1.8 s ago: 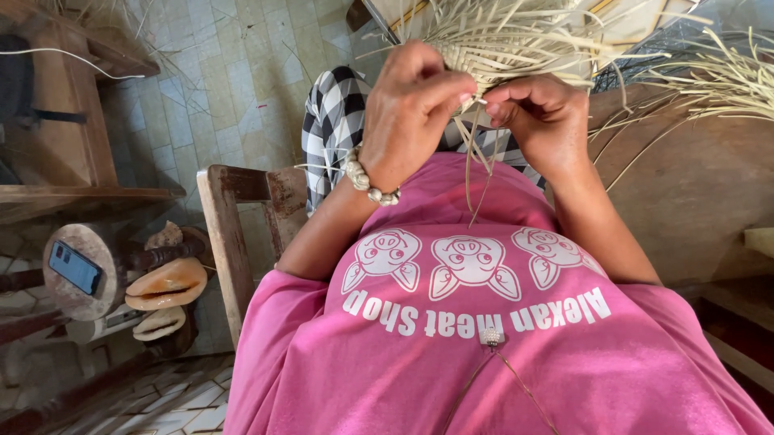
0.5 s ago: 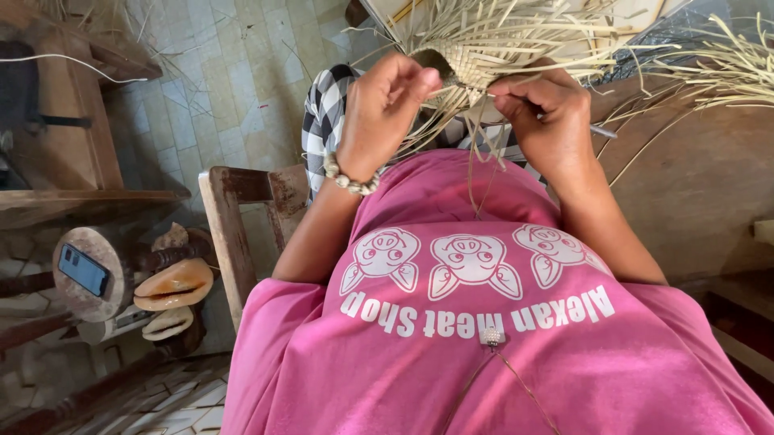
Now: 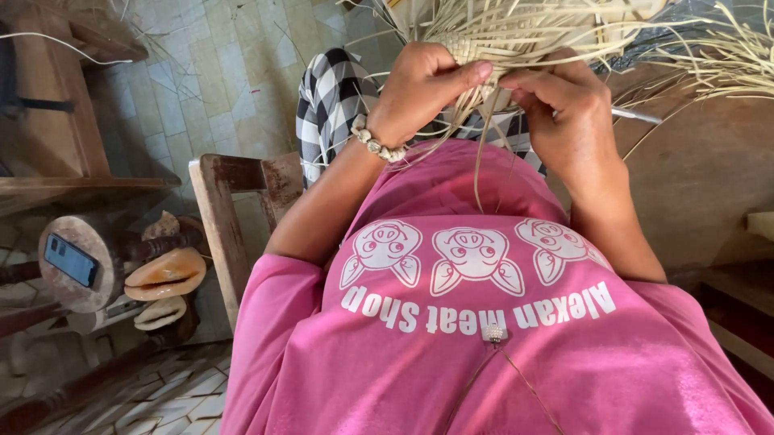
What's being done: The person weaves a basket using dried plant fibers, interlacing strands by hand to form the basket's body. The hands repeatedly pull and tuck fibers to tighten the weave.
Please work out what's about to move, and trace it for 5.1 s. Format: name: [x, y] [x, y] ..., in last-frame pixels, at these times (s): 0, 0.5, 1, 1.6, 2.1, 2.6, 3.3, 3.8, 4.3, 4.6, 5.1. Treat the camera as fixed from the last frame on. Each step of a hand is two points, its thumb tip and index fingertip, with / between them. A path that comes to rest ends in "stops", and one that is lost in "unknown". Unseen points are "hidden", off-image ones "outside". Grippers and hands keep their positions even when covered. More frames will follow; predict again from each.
partly woven straw basket: [490, 51] [485, 47] [474, 21] [508, 31] [497, 35] [478, 32] [467, 38] [478, 23] [493, 28] [484, 25] [482, 33]
slim metal weaving tool: [619, 112] [635, 132] [691, 161] [570, 99] [551, 84] [551, 102] [534, 58] [539, 66] [541, 71] [559, 64] [551, 66]
left hand: [490, 69]/[437, 95] [471, 50]/[437, 75] [442, 5]/[425, 37] [476, 34]/[430, 66] [491, 88]/[470, 75] [452, 77]/[460, 78] [435, 69]/[423, 80] [443, 75]/[436, 80] [456, 87]/[450, 90] [436, 73]/[442, 80] [468, 83]/[458, 91]
right hand: [522, 88]/[505, 79] [560, 89]/[519, 70] [642, 76]/[629, 56] [529, 95]/[545, 66] [522, 67]/[523, 67] [524, 81]/[522, 73] [500, 51]/[507, 48] [489, 63]/[504, 73] [499, 67]/[516, 88] [512, 60]/[525, 78] [509, 60]/[522, 80]

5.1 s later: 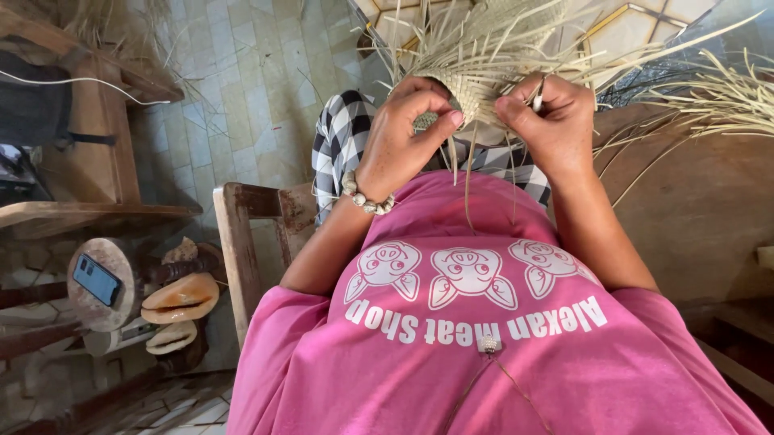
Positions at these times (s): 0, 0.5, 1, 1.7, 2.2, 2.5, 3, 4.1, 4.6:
partly woven straw basket: [474, 75] [483, 72] [477, 76] [471, 83] [474, 93] [461, 93] [464, 99] [449, 96] [450, 96]
slim metal weaving tool: [537, 101] [529, 107] [516, 116] [536, 113] [570, 117] hidden hidden [557, 176] [559, 174]
left hand: [462, 116]/[454, 122] [459, 130]/[457, 132] [456, 127]/[446, 135] [453, 125]/[441, 143] [437, 114]/[417, 124] [421, 113]/[400, 129] [435, 136]/[417, 149] [412, 132]/[401, 148] [412, 134]/[401, 150]
right hand: [500, 97]/[512, 114] [493, 107]/[503, 120] [481, 118]/[498, 131] [491, 118]/[498, 100] [532, 135]/[535, 86] [553, 111]/[533, 107] [740, 62]/[737, 54] [553, 133]/[549, 134] [555, 136]/[549, 134]

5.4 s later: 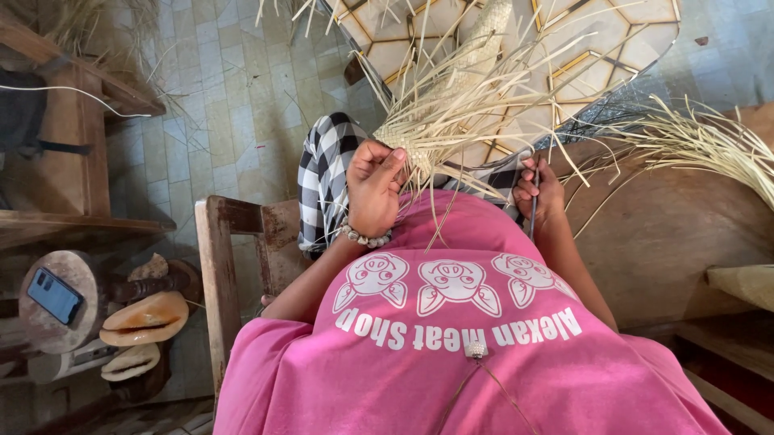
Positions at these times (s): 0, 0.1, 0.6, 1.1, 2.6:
partly woven straw basket: [435, 118] [437, 116] [483, 92] [486, 90] [480, 107]
slim metal weaving tool: [536, 193] [538, 196] [592, 218] [605, 164] [527, 132]
left hand: [401, 152]/[389, 165] [405, 149]/[392, 163] [452, 105]/[436, 119] [460, 116]/[448, 131] [470, 129]/[459, 136]
right hand: [539, 159]/[527, 162] [543, 164]/[531, 162] [628, 187]/[614, 185] [583, 160]/[576, 155] [503, 121]/[509, 123]

